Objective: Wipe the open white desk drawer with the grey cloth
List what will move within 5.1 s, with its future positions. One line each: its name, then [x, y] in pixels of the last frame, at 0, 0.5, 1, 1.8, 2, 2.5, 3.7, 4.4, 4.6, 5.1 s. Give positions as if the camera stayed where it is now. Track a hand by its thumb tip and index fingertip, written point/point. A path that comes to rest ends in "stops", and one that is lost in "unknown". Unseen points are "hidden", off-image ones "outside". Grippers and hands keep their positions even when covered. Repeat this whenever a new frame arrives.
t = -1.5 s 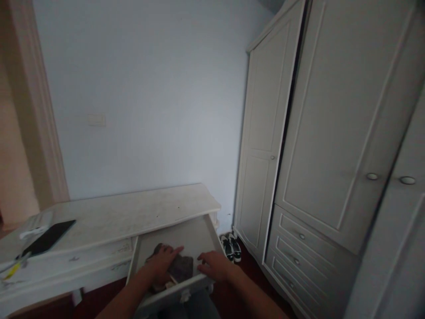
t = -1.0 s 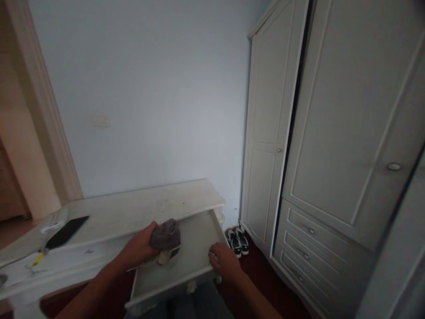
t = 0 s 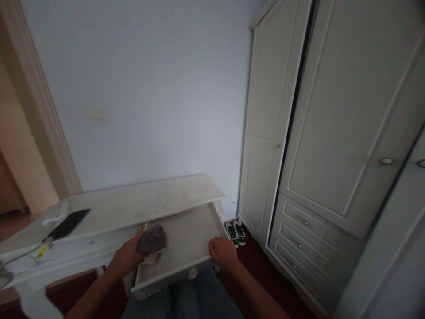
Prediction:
grey patterned cloth: [152, 244] [166, 268] [196, 264] [204, 268] [207, 262] [163, 283] [182, 277] [160, 286] [159, 289] [206, 269]
left hand: [143, 250]/[147, 234] [152, 279]/[167, 256] [182, 269]/[193, 246] [195, 274]/[200, 247] [199, 269]/[205, 241] [145, 294]/[165, 262] [171, 280]/[184, 258] [138, 298]/[161, 267] [137, 296]/[159, 268] [196, 272]/[206, 251]

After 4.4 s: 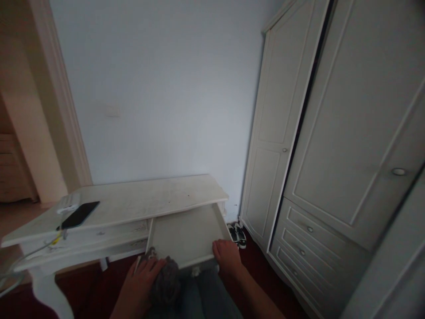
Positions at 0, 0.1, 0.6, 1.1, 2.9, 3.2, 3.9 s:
grey patterned cloth: [165, 281] [163, 284] [209, 268] hidden [144, 255] [172, 279] [181, 270]
left hand: [144, 291]/[166, 263] [143, 289]/[163, 264] [200, 270]/[209, 250] unknown
right hand: [214, 243]/[216, 251] [214, 243]/[216, 251] [215, 243]/[216, 251] [213, 243]/[215, 251] [213, 245]/[215, 252] [204, 236]/[199, 229] [169, 293]/[168, 248]

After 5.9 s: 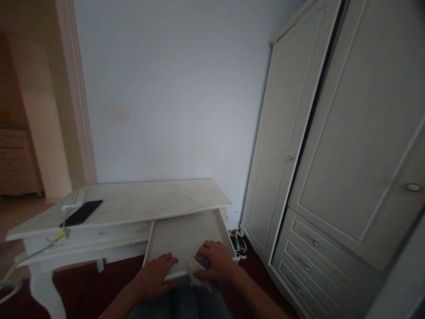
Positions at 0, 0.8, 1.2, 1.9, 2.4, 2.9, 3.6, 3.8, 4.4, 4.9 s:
grey patterned cloth: [201, 267] [181, 270] [209, 262] [204, 266] [226, 237] [213, 253] [201, 259] [180, 275] [207, 263] [173, 279]
left hand: [173, 287]/[177, 263] [176, 290]/[182, 251] [175, 288]/[180, 250] [174, 284]/[176, 267] [174, 283]/[171, 277] [174, 284]/[176, 267] [178, 284]/[180, 258] [177, 286]/[182, 253] stops
right hand: [196, 281]/[199, 259] [178, 285]/[182, 260] [207, 273]/[208, 254] [203, 281]/[201, 257] [226, 226]/[227, 222] [210, 267]/[207, 249] [201, 279]/[198, 254] [182, 304]/[181, 265] [206, 285]/[205, 254] [165, 301]/[171, 267]

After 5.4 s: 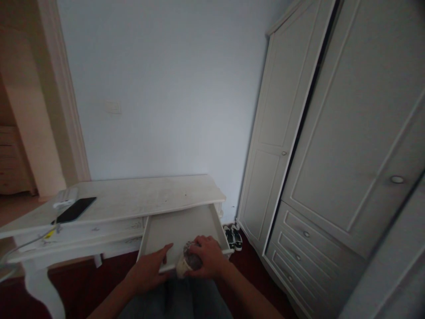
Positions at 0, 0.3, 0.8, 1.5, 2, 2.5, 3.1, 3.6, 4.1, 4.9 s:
grey patterned cloth: [189, 260] [163, 271] [204, 256] [185, 263] [179, 266] [176, 267] [170, 267] [206, 254] [166, 269] [175, 265]
left hand: [168, 276]/[173, 246] [166, 281]/[173, 257] [167, 275]/[172, 250] [171, 275]/[173, 254] [168, 275]/[170, 263] [169, 274]/[167, 269] stops
right hand: [184, 281]/[187, 254] [155, 292]/[156, 261] [201, 269]/[202, 250] [184, 279]/[184, 258] [176, 282]/[179, 258] [175, 284]/[176, 260] [168, 281]/[171, 258] [204, 265]/[205, 250] [161, 287]/[165, 261] [171, 280]/[176, 257]

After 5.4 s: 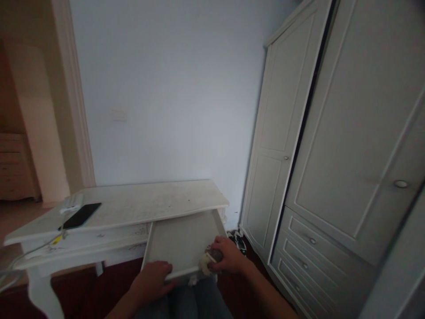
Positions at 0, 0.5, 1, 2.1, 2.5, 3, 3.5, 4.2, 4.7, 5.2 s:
grey patterned cloth: [211, 260] [177, 273] [184, 271] [184, 271] [211, 253] [167, 273] [178, 271] [158, 227] [155, 269] [190, 265]
right hand: [207, 271]/[209, 255] [173, 291]/[175, 266] [181, 287]/[183, 265] [182, 287]/[183, 261] [211, 259]/[211, 247] [156, 297]/[156, 257] [209, 278]/[211, 265] stops

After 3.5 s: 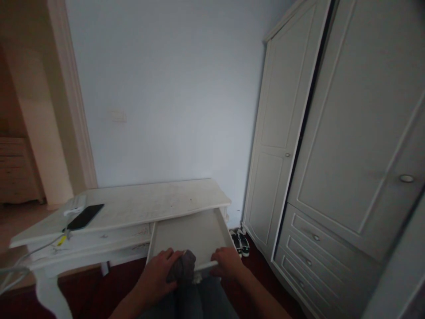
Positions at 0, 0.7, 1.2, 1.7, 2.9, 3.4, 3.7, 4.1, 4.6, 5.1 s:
grey patterned cloth: [182, 269] [161, 226] [159, 267] [194, 263] [172, 242] [198, 248] [172, 240] [204, 249] [183, 251] [203, 232]
left hand: [169, 279]/[181, 252] [158, 230]/[158, 217] [150, 279]/[162, 258] [200, 257]/[203, 254] [172, 237]/[173, 228] [199, 261]/[198, 242] [169, 236]/[167, 231] [207, 260]/[206, 246] [176, 253]/[181, 254] [178, 261]/[176, 266]
right hand: [213, 275]/[214, 262] [211, 275]/[215, 264] [210, 275]/[213, 263] [210, 275]/[215, 263] [209, 274]/[213, 264] [208, 274]/[213, 265] [208, 276]/[212, 267] [207, 277]/[213, 266] [183, 270]/[183, 247] [209, 235]/[207, 224]

